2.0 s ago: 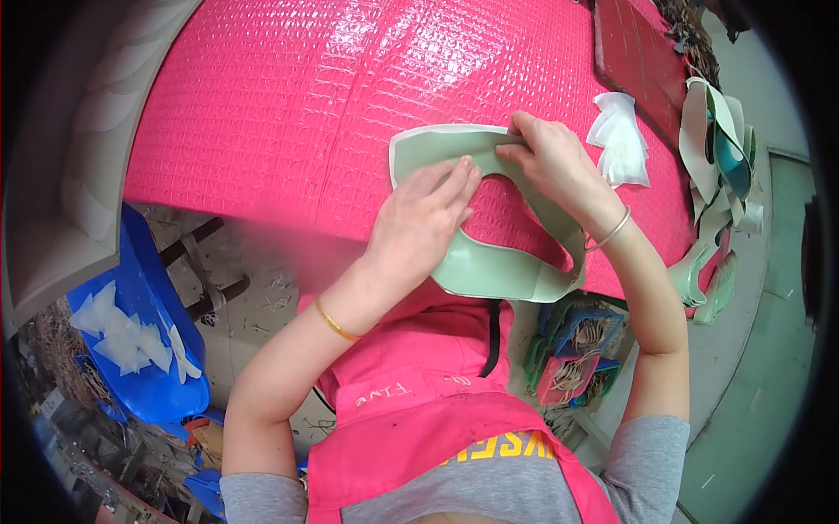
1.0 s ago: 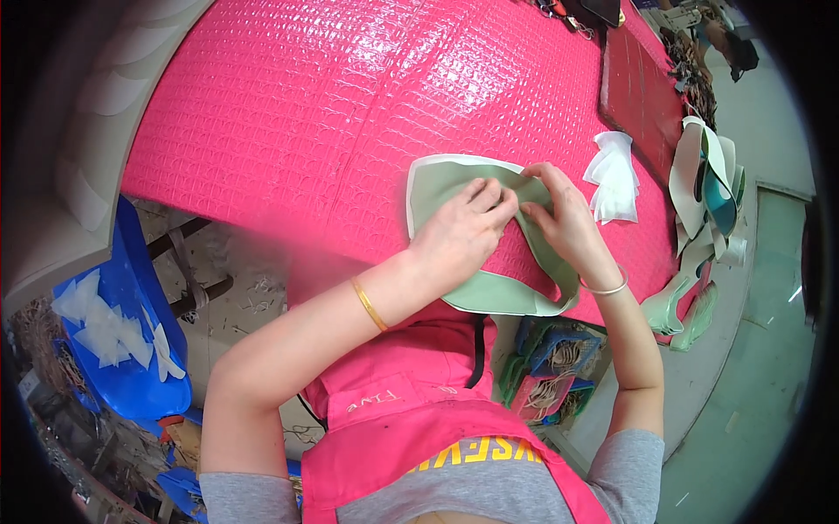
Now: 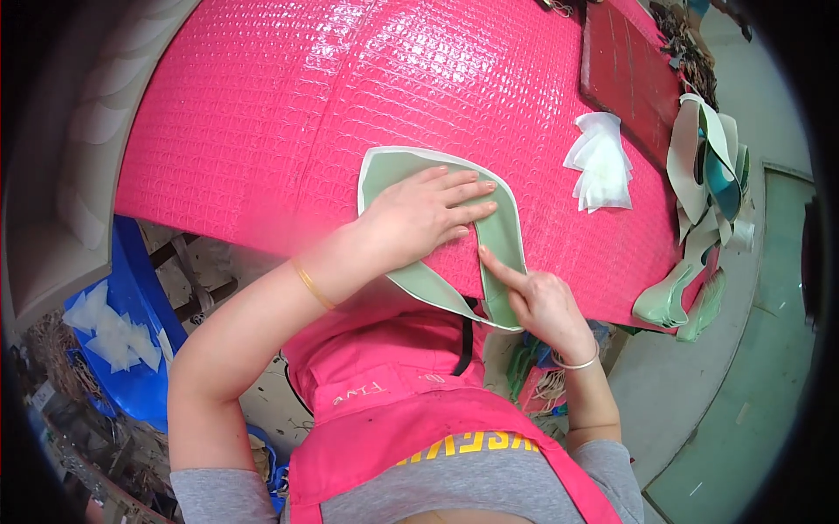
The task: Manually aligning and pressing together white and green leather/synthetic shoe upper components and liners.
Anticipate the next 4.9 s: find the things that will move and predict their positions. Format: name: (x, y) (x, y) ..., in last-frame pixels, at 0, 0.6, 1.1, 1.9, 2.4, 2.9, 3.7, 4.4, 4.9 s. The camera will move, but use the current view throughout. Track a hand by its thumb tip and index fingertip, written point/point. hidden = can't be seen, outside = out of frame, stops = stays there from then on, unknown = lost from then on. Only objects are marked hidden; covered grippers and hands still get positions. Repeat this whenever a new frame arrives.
mint green shoe upper: (498, 236) (437, 201) (509, 183) (403, 99) (482, 150) (513, 155) (716, 323) (715, 309) (715, 309)
pile of cream shoe uppers: (707, 164) (707, 164) (707, 164) (707, 164) (707, 164) (707, 164) (707, 164) (716, 175) (723, 186)
left hand: (459, 232)/(493, 204) (409, 178)/(434, 142) (335, 125)/(358, 87) (369, 53)/(386, 56) (470, 82)/(479, 96) (507, 219)/(495, 219) (525, 282)/(531, 277) (499, 298)/(502, 287) (678, 206)/(698, 206)
right hand: (517, 289)/(487, 251) (468, 226)/(468, 167) (552, 231)/(550, 172) (389, 211)/(417, 223) (541, 176)/(544, 141) (582, 142)/(561, 138) (707, 296)/(703, 302) (677, 130)/(683, 138) (686, 230)/(686, 224)

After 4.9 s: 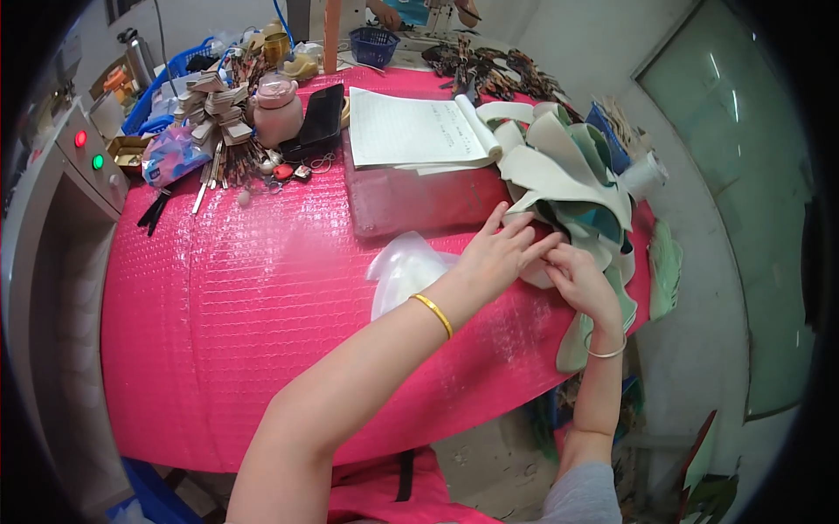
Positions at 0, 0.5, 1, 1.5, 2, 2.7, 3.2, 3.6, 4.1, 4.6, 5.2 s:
cream shoe upper with green lining: (544, 229) (539, 207) (501, 274) (302, 454) (268, 412) (238, 346) stops
stack of translucent white toe liners: (408, 272) (408, 272) (408, 272) (408, 272) (408, 272) (421, 291) (393, 359) (379, 351) (385, 349) (408, 309) (415, 301)
left hand: (523, 256)/(545, 234) (516, 246)/(516, 248) (408, 374)/(407, 358) outside/(323, 521) (218, 414)/(214, 385) (390, 291)/(388, 249) (405, 309)/(406, 303) (393, 307)/(388, 309) (405, 304)/(399, 301) (365, 315)/(368, 300) (397, 338)/(403, 331)
right hand: (553, 265)/(549, 259) (534, 175)/(539, 134) (534, 155)/(536, 137) (277, 444)/(258, 407) (274, 400)/(261, 375) (441, 309)/(467, 283) (425, 369)/(420, 325) (415, 321)/(416, 309) (425, 331)/(429, 327) (458, 291)/(458, 289) (468, 288)/(469, 287)

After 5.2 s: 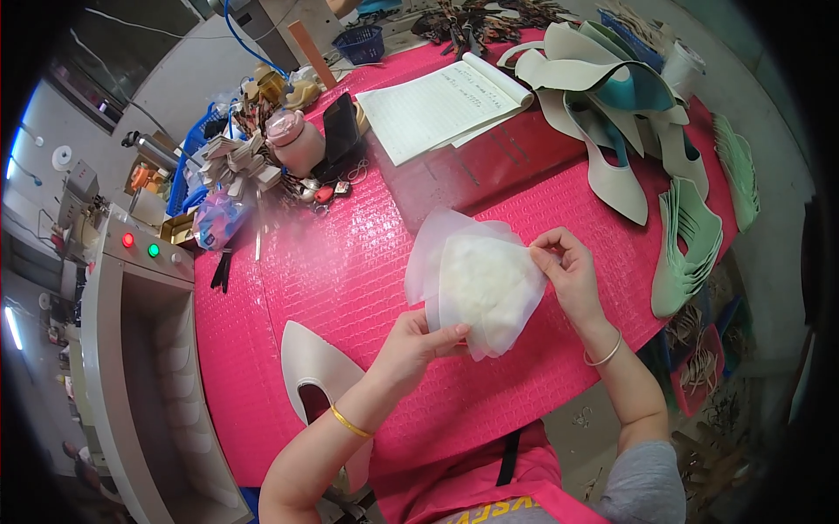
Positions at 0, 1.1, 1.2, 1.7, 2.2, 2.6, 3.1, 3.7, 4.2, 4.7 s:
stack of translucent white toe liners: (478, 282) (458, 281) (455, 283) (423, 305) (424, 297) (411, 305) (424, 298) (424, 296) (420, 300) (436, 289)
left hand: (467, 326)/(474, 315) (433, 340)/(440, 332) (431, 346)/(436, 345) (454, 357)/(441, 361) (461, 353)/(459, 342) (464, 350)/(456, 340) (461, 348)/(456, 342) (461, 339)/(453, 334) (460, 357)/(454, 347) (456, 356)/(450, 348)
right hand: (533, 252)/(534, 251) (455, 346)/(446, 324) (452, 348)/(445, 327) (461, 367)/(460, 332) (469, 348)/(469, 325) (468, 347)/(467, 321) (468, 343)/(467, 317) (471, 341)/(468, 314) (495, 317)/(490, 318) (487, 327)/(489, 325)

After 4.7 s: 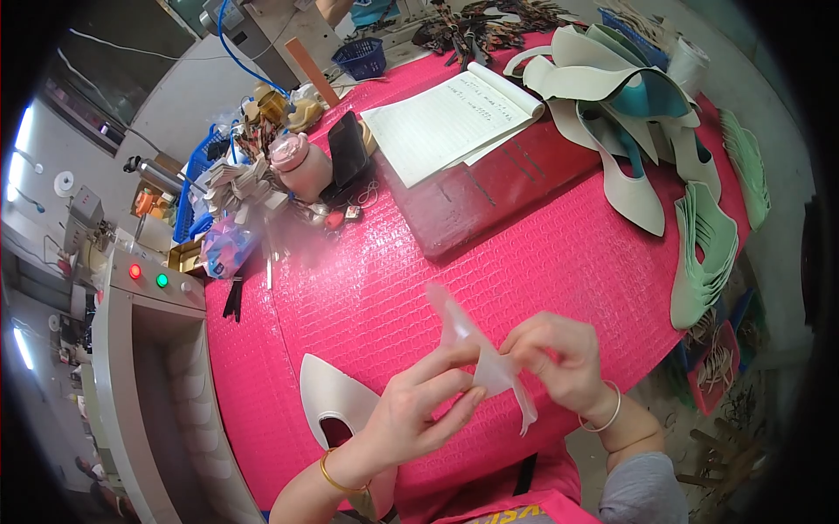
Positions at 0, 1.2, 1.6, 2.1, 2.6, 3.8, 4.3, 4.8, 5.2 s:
cream shoe upper with green lining: (338, 406) (338, 406) (338, 406) (371, 414) (429, 444) (420, 472) (414, 476) (417, 472) (403, 480)
stack of translucent white toe liners: (459, 327) (536, 286) stops
single translucent white toe liner: (509, 383) (687, 186) (474, 370) (469, 398) (530, 374) (393, 458) (392, 459) (392, 457) (379, 459)
left hand: (480, 391)/(475, 385) (524, 340)/(527, 314) (462, 361)/(460, 364) (326, 392)/(321, 366) (400, 441)/(396, 416) (369, 476)/(380, 481) (347, 470)/(377, 478) (367, 474)/(376, 483) (375, 474)/(378, 484)
right hand: (511, 361)/(512, 358) (727, 202)/(722, 202) (491, 411)/(484, 393) (471, 394)/(464, 399) (493, 402)/(491, 420) (399, 441)/(411, 440) (397, 440)/(409, 438) (395, 437)/(408, 434) (407, 496)/(379, 469)

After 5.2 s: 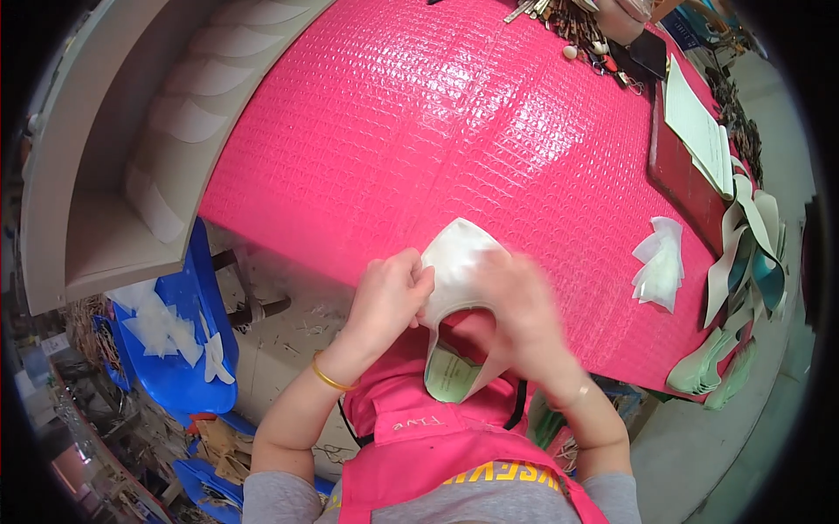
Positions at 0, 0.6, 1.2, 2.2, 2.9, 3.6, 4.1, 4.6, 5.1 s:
cream shoe upper with green lining: (461, 304) (470, 309) (479, 297) (481, 126) (481, 126) (554, 142) (562, 95) (553, 103) (553, 118)
single translucent white toe liner: (459, 259) (448, 265) (478, 256) (480, 99) (480, 99) hidden hidden hidden hidden
white curved heel stiffener: (153, 203) (153, 203) (153, 203) (153, 199) (158, 277) (699, 314) (749, 217) (739, 214) (700, 112)
left hand: (433, 273)/(420, 287) (430, 340)/(427, 308) (457, 258)/(474, 214) (191, 234)/(193, 229) (107, 273)/(112, 248) (564, 269)/(530, 267) (652, 128)/(658, 166) (635, 88)/(662, 151) outside/(663, 45)
right hand: (461, 328)/(475, 273) (451, 322)/(438, 271) (506, 282)/(525, 257) (583, 185)/(578, 176) (312, 340)/(254, 213) (670, 309)/(687, 270) (707, 213)/(716, 159) (696, 200)/(708, 141) (625, 210)/(705, 145)

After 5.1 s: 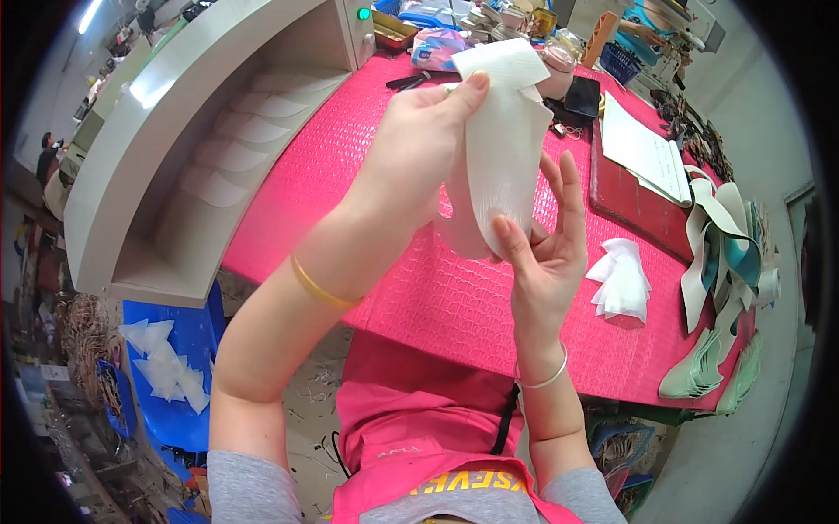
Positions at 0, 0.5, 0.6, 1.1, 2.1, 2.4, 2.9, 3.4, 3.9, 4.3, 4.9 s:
cream shoe upper with green lining: (478, 177) (493, 154) (504, 152) (488, 184) (473, 224) (477, 220) (494, 221) (452, 215) (456, 202) (459, 187) (442, 177)
single translucent white toe liner: hidden hidden hidden (484, 123) (464, 160) (470, 161) (510, 171) (479, 161) (445, 151) (421, 144) hidden
white curved heel stiffener: (505, 131) (536, 111) (541, 115) (526, 274) (474, 282) (463, 284) (474, 264) (410, 238) (404, 226) (465, 226) (420, 160)
left hand: (479, 70)/(506, 98) (499, 37)/(525, 67) (539, 84)/(535, 93) (482, 261)/(492, 247) (476, 296)/(480, 250) (463, 302)/(462, 266) (459, 293)/(466, 282) (392, 192)/(425, 201) (388, 172)/(419, 185) (494, 265)/(490, 256) (410, 210)/(398, 186)
right hand: (500, 216)/(568, 152) (487, 188)/(511, 160) (485, 194)/(503, 176) (551, 291)/(558, 281) (511, 180)/(537, 178) (472, 244)/(470, 235) (539, 171)/(508, 204) (441, 280)/(445, 268) (443, 254)/(440, 257) (528, 196)/(491, 225) (425, 200)/(430, 187)

